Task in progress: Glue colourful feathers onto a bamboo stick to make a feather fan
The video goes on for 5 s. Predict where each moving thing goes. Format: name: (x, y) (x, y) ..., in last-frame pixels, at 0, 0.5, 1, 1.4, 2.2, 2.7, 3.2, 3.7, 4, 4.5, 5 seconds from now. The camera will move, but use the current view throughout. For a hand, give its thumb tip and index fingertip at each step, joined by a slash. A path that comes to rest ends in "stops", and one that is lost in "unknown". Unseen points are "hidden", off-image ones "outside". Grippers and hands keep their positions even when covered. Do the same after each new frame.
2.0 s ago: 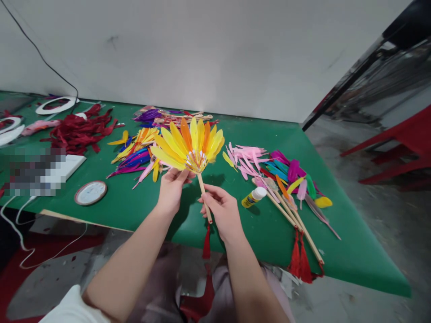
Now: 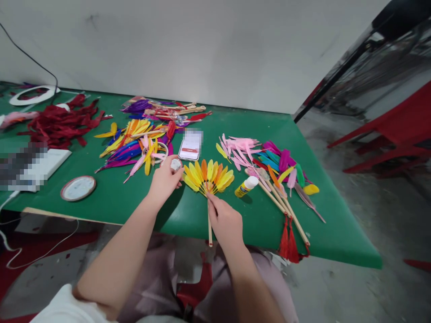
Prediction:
yellow and orange feather fan: (208, 188) (209, 188) (209, 188) (209, 188) (212, 181) (208, 179) (202, 183) (211, 189) (210, 191) (213, 192) (204, 190)
left hand: (186, 170)/(180, 157) (188, 173)/(183, 162) (190, 176)/(184, 160) (189, 172)/(184, 159) (164, 157)/(158, 149) (154, 160)/(165, 157) (146, 154)/(148, 150) (162, 157)/(161, 152) (166, 158)/(164, 153) (165, 157)/(162, 151) (153, 153)/(144, 143)
right hand: (211, 203)/(207, 195) (211, 205)/(206, 196) (211, 205)/(206, 194) (211, 203)/(209, 197) (209, 206)/(209, 214) (210, 201)/(204, 206) (207, 202)/(201, 208) (215, 204)/(210, 212) (212, 207)/(217, 219) (210, 211)/(214, 220) (209, 210)/(212, 215)

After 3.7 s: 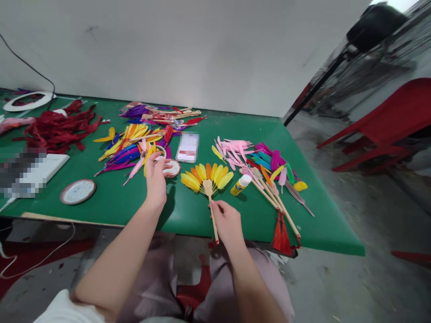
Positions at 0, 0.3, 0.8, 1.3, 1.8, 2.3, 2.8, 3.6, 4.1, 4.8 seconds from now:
bunch of pink and yellow feathers: (143, 156) (143, 156) (143, 156) (143, 156) (143, 156) (143, 156) (138, 148) (138, 148) (133, 132) (150, 129)
left hand: (162, 158)/(161, 154) (165, 159)/(163, 155) (165, 158)/(162, 153) (153, 154)/(144, 145) (174, 175)/(166, 157) (176, 179)/(168, 160) (158, 162)/(160, 160) (146, 163)/(143, 152) (135, 142)/(133, 136) (148, 133)/(139, 119)
right hand: (212, 201)/(208, 209) (210, 204)/(214, 215) (208, 208)/(212, 217) (207, 207)/(210, 212) (206, 207)/(210, 213) (227, 200)/(231, 210) (228, 199)/(228, 206) (221, 199)/(221, 207) (219, 199)/(218, 207) (216, 199)/(216, 207)

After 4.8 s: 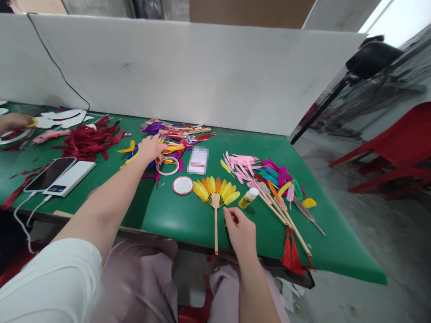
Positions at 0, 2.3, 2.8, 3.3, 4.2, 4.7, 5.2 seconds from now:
yellow glue stick with white cap: (249, 198) (176, 161) (172, 182) (172, 181) (172, 181) (162, 179) (155, 178)
pink tweezers: hidden hidden hidden (261, 189) (264, 188) (258, 185) (211, 214)
left hand: (165, 147)/(158, 134) (167, 162)/(175, 174) (170, 162)/(176, 175) (170, 163)/(177, 174) (170, 163)/(177, 174) (158, 163)/(167, 173) (147, 163)/(158, 171)

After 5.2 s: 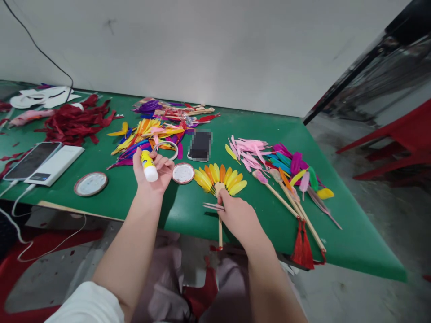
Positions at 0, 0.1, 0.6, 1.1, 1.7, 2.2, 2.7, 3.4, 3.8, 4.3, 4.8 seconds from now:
yellow and orange feather fan: (220, 188) (220, 189) (224, 192) (208, 184) stops
yellow glue stick with white cap: (149, 166) (149, 166) (149, 165) (152, 165) (154, 166) (157, 168) (157, 168) (154, 169) (158, 175) (156, 177) (155, 178)
pink tweezers: (215, 207) (216, 207) (220, 211) (216, 179) (196, 172) (190, 173) (189, 176) (196, 166) (195, 167) (221, 159) (196, 168)
left hand: (138, 147)/(151, 158) (137, 146)/(151, 158) (135, 146)/(150, 158) (143, 143)/(152, 156) (149, 144)/(155, 155) (151, 144)/(157, 157) (152, 145)/(158, 158) (149, 144)/(155, 158) (159, 147)/(162, 163) (160, 150)/(162, 166) (162, 152)/(162, 168)
right hand: (222, 208)/(219, 202) (222, 209)/(220, 202) (225, 212)/(224, 208) (211, 173)/(206, 181) (192, 177)/(188, 175) (192, 173)/(191, 175) (188, 177)/(191, 175) (193, 173)/(186, 170) (188, 171)/(183, 170) (211, 160)/(206, 160) (189, 172)/(184, 171)

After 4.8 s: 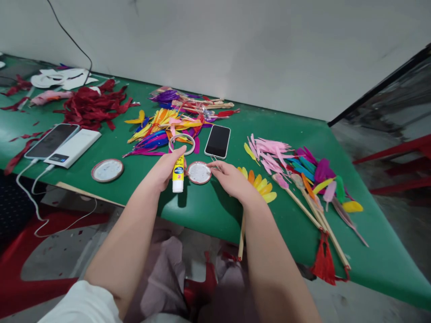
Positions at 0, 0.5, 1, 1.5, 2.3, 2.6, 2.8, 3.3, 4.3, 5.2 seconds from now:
yellow and orange feather fan: (253, 188) (253, 188) (253, 188) (253, 188) (247, 196) (244, 194) (242, 193) (238, 186) stops
yellow glue stick with white cap: (178, 173) (172, 167) (178, 170) (181, 170) (169, 159) (169, 160) (170, 161) (178, 164) (175, 165) (180, 166)
pink tweezers: (220, 166) (225, 162) (220, 165) (270, 174) (242, 207) (239, 206) (239, 205) (248, 164) (212, 172) (222, 163)
left hand: (189, 146)/(185, 163) (175, 138)/(178, 152) (184, 142)/(183, 156) (183, 137)/(187, 158) (156, 134)/(171, 150) (153, 140)/(171, 153) (155, 138)/(171, 153) (167, 130)/(176, 151) (175, 143)/(179, 149) (183, 145)/(185, 153)
right hand: (212, 169)/(206, 168) (218, 165)/(212, 164) (214, 169)/(208, 167) (254, 173)/(255, 188) (238, 212)/(253, 220) (239, 209)/(248, 216) (235, 207)/(248, 215) (245, 169)/(237, 151) (207, 167)/(207, 172) (213, 162)/(209, 162)

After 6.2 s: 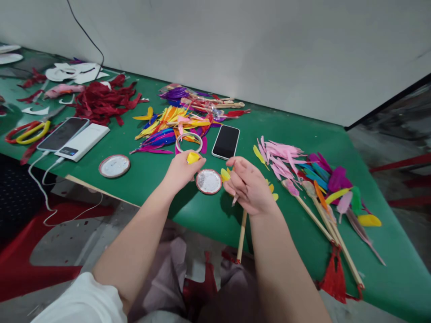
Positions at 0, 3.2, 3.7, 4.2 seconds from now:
yellow glue stick with white cap: (193, 160) (195, 168) (194, 166) (178, 159)
pink tweezers: (236, 196) hidden (239, 182) (230, 180)
left hand: (207, 160)/(203, 161) (196, 172)/(195, 170) (195, 170)/(196, 169) (166, 136)/(178, 148)

